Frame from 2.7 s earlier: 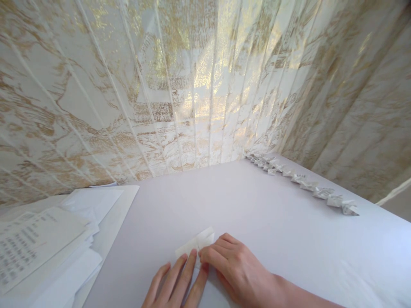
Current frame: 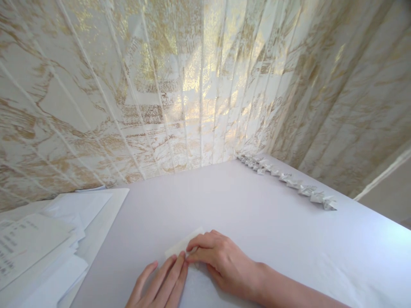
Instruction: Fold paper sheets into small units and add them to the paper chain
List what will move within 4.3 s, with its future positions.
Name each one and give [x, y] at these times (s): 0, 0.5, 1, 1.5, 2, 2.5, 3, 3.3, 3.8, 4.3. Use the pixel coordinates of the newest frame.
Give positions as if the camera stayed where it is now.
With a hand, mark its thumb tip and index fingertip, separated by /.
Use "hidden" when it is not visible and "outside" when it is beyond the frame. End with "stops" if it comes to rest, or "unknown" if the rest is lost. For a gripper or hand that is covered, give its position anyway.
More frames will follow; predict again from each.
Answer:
small folded paper sheet: [186, 246] [178, 253] [184, 240] [184, 263] [183, 263] [186, 260] [185, 259] [187, 259] [185, 258] [183, 258]
right hand: [204, 262]/[184, 268] [199, 261]/[183, 267] [196, 259]/[177, 253] [202, 244]/[177, 239] [199, 250]/[183, 252] [198, 273]/[181, 250] [194, 271]/[181, 246] [206, 267]/[177, 258] [198, 257]/[184, 259] [193, 257]/[188, 266]

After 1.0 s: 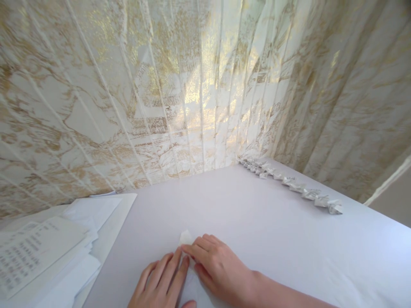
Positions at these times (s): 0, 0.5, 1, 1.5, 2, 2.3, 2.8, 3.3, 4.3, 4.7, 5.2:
small folded paper sheet: [187, 242] [187, 264] [186, 265] [189, 262] [188, 260] [189, 261] [188, 259] [186, 260] [176, 262] [176, 266] [178, 268]
left hand: [192, 301]/[187, 262] [168, 255]/[183, 254] [179, 275]/[183, 251] [184, 277]/[184, 254] [186, 277]/[186, 254] [187, 274]/[188, 252] [186, 271]/[187, 254] [180, 265]/[186, 255] [172, 268]/[169, 279] [169, 268]/[165, 276] [158, 273]/[165, 274]
right hand: [199, 261]/[181, 255] [204, 247]/[180, 241] [201, 253]/[186, 254] [200, 273]/[184, 252] [196, 271]/[184, 247] [207, 269]/[180, 258] [201, 259]/[187, 260] [196, 259]/[191, 267] [187, 262]/[185, 265] [186, 262]/[186, 260] [201, 256]/[187, 256]

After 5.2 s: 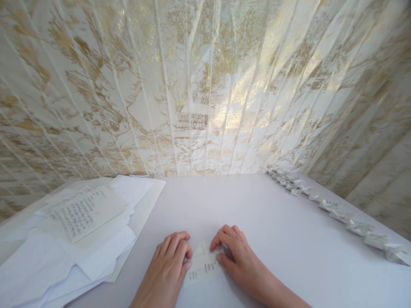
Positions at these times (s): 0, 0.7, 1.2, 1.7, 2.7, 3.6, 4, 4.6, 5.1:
small folded paper sheet: [203, 263] [201, 259] [205, 254] [205, 247] [208, 252] [209, 250] [208, 251] [203, 250] [213, 252]
left hand: [183, 261]/[189, 264] [186, 260]/[199, 244] [185, 264]/[205, 243] [202, 250]/[201, 244] [195, 260]/[198, 271] [198, 249]/[193, 257] [196, 249]/[193, 253] [194, 247]/[197, 251] [200, 259]/[205, 257]
right hand: [226, 258]/[212, 253] [219, 258]/[205, 240] [220, 251]/[215, 236] [215, 256]/[216, 258] [218, 261]/[219, 269] [227, 252]/[229, 260] [225, 254]/[215, 248] [217, 266]/[205, 262] [246, 259]/[231, 261]

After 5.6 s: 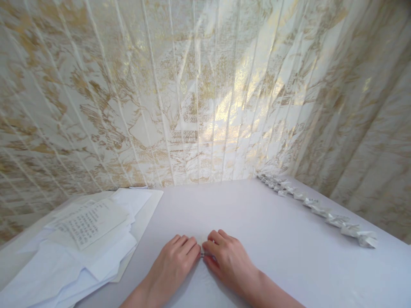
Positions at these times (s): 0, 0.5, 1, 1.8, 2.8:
left hand: [193, 251]/[196, 258] [192, 254]/[198, 251] [187, 250]/[194, 254] [190, 246]/[193, 253] [205, 251]/[199, 232]
right hand: [209, 254]/[206, 255] [204, 254]/[203, 253] [203, 255]/[203, 254] [202, 249]/[201, 253] [212, 240]/[197, 240]

